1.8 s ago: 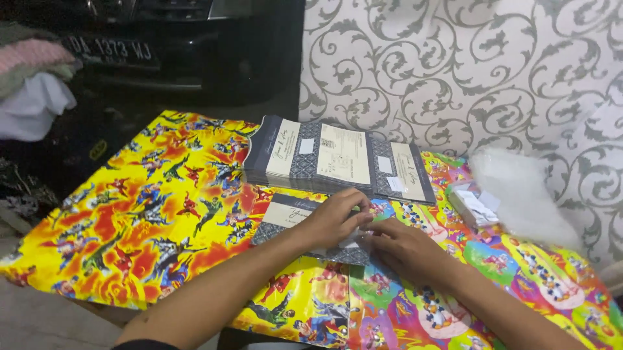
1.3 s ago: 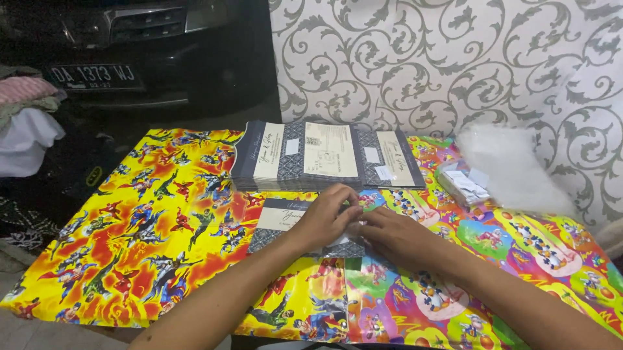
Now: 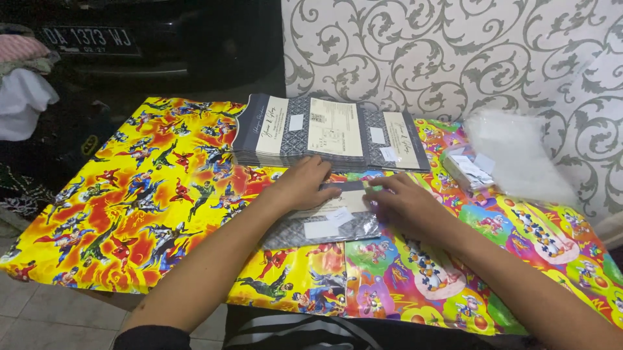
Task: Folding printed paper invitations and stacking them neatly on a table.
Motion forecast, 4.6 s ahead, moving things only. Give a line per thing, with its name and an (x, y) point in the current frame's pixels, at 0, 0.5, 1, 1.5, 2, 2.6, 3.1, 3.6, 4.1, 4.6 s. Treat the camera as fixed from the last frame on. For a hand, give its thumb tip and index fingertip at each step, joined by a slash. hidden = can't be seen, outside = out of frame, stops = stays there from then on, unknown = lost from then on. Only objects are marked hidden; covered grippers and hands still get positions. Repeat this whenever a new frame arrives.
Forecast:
navy and cream invitation in clear sleeve: (322, 214) (331, 207) (343, 191) (350, 170) (357, 170) (360, 163) (366, 154) (395, 161) (399, 147) (384, 137)
left hand: (340, 193)/(324, 180) (338, 174)/(324, 172) (337, 153)/(344, 146) (303, 128)/(334, 132) (306, 127)/(331, 135) (338, 153)/(333, 137) (332, 146)/(331, 140) (354, 178)/(347, 167) (351, 179)/(353, 162) (343, 179)/(342, 160)
right hand: (379, 213)/(361, 197) (384, 191)/(388, 165) (398, 180)/(398, 169) (394, 185)/(396, 177) (394, 185)/(398, 183) (401, 175)/(402, 171) (428, 149)/(422, 140) (452, 156)/(435, 145) (447, 156)/(428, 150) (415, 167)/(411, 162)

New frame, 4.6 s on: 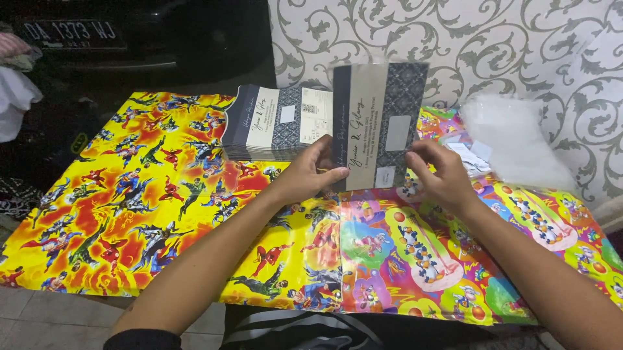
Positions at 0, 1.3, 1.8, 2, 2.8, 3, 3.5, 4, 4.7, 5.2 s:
navy and cream invitation in clear sleeve: (377, 126) (358, 157) (356, 206) (343, 200) (362, 226) (362, 226) (373, 225) (372, 225) (374, 227) (377, 230)
left hand: (336, 172)/(335, 152) (331, 147)/(336, 145) (346, 168)/(341, 162) (336, 166)/(319, 132) (337, 173)/(340, 166) (336, 175)/(337, 171) (330, 174)/(333, 171) (328, 176)/(329, 172) (331, 180)/(341, 175) (331, 188)/(342, 177)
right hand: (410, 156)/(405, 151) (416, 153)/(401, 158) (402, 165)/(397, 143) (397, 169)/(391, 149) (387, 181)/(378, 175) (387, 181)/(377, 175) (391, 176)/(384, 171) (392, 177)/(386, 171) (392, 180)/(389, 177) (391, 181)/(389, 178)

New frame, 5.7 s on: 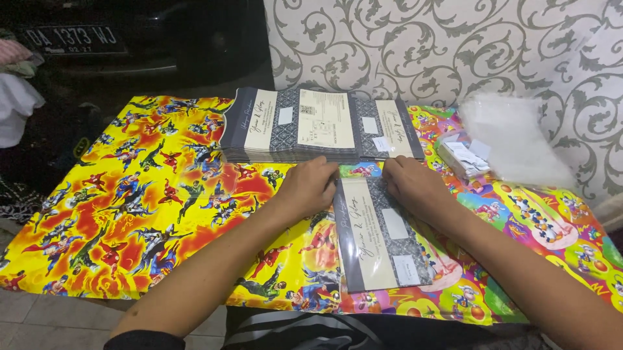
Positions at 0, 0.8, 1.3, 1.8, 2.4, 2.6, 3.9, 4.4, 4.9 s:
left hand: (331, 183)/(335, 178) (337, 192)/(338, 186) (338, 193)/(335, 189) (334, 197)/(334, 190) (339, 196)/(344, 181) (340, 201)/(350, 191) (338, 200)/(352, 190) stops
right hand: (391, 182)/(387, 176) (396, 184)/(386, 180) (401, 195)/(386, 191) (402, 196)/(387, 192) (404, 199)/(390, 190) (402, 197)/(388, 188) (376, 196)/(377, 197) (390, 196)/(388, 193) (390, 191)/(398, 197)

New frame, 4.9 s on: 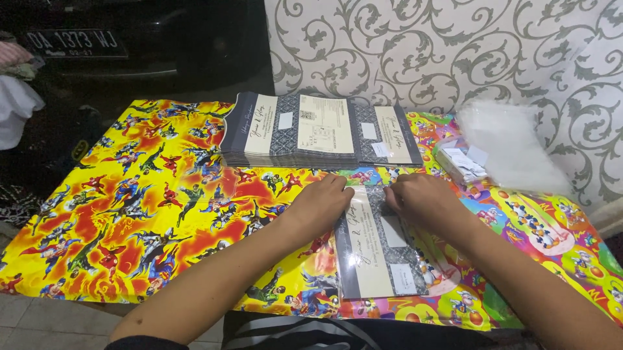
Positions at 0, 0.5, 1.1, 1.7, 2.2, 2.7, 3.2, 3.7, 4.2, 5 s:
navy and cream invitation in clear sleeve: (378, 240) (378, 240) (380, 237) (380, 237) (382, 234) (384, 232) (383, 222) (385, 218) (355, 190) (349, 161)
left hand: (336, 209)/(349, 196) (334, 208)/(347, 195) (332, 207)/(344, 193) (330, 212)/(339, 194) (330, 206)/(335, 192) (336, 200)/(332, 182) (340, 194)/(333, 178) (344, 178)/(346, 171) (322, 151)/(327, 142) (306, 127)/(305, 119)
right hand: (390, 196)/(397, 203) (391, 193)/(402, 203) (395, 192)/(405, 200) (396, 195)/(401, 199) (396, 196)/(401, 198) (386, 191)/(397, 198) (380, 179)/(395, 190) (379, 174)/(390, 190) (386, 176)/(383, 183) (378, 206)/(374, 165)

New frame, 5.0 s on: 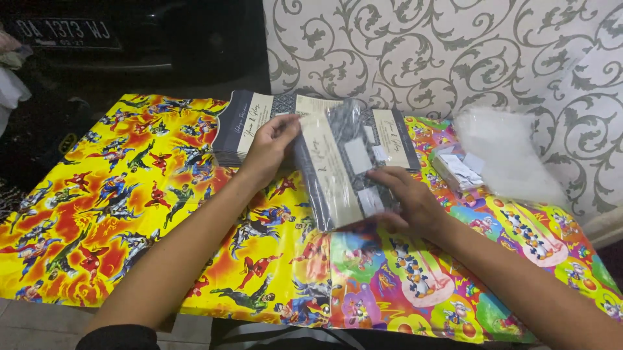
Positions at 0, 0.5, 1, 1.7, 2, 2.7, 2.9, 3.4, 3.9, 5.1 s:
navy and cream invitation in clear sleeve: (345, 165) (378, 137) stops
left hand: (302, 129)/(301, 121) (329, 185)/(336, 164) (332, 184)/(338, 165) (331, 183)/(337, 163) (332, 183)/(338, 164) (331, 182)/(338, 160) (331, 182)/(337, 160) (332, 183)/(337, 162) (316, 165)/(304, 135) (295, 160)/(299, 142)
right hand: (373, 212)/(370, 170) (385, 169)/(399, 144) (397, 163)/(404, 146) (388, 167)/(399, 148) (388, 167)/(394, 150) (390, 167)/(406, 145) (389, 166)/(407, 146) (391, 169)/(404, 147) (388, 163)/(409, 142) (387, 164)/(406, 146)

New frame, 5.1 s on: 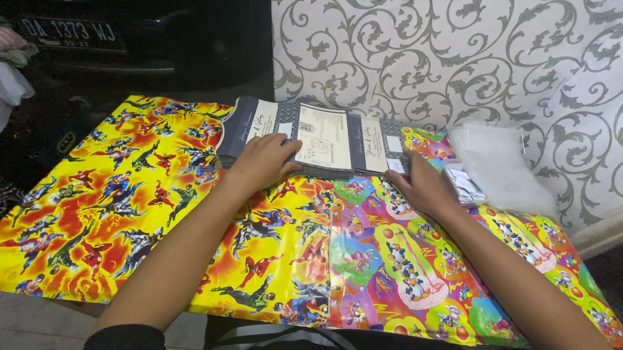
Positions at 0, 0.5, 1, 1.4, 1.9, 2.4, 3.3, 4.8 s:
navy and cream trifold invitation: (289, 132) (290, 128) (316, 101) (364, 174) (361, 233) (357, 235) (370, 245) (383, 262)
left hand: (297, 165)/(301, 147) (290, 143)/(306, 130) (260, 105)/(268, 94) (314, 159)/(330, 139) (328, 200)/(336, 194) (326, 207)/(341, 191) (346, 220)/(345, 205) (353, 228)/(351, 230)
right hand: (385, 171)/(404, 154) (385, 170)/(404, 154) (387, 170)/(404, 153) (389, 170)/(404, 149) (389, 169)/(404, 153) (390, 169)/(405, 153) (364, 215)/(364, 209) (357, 221)/(358, 220)

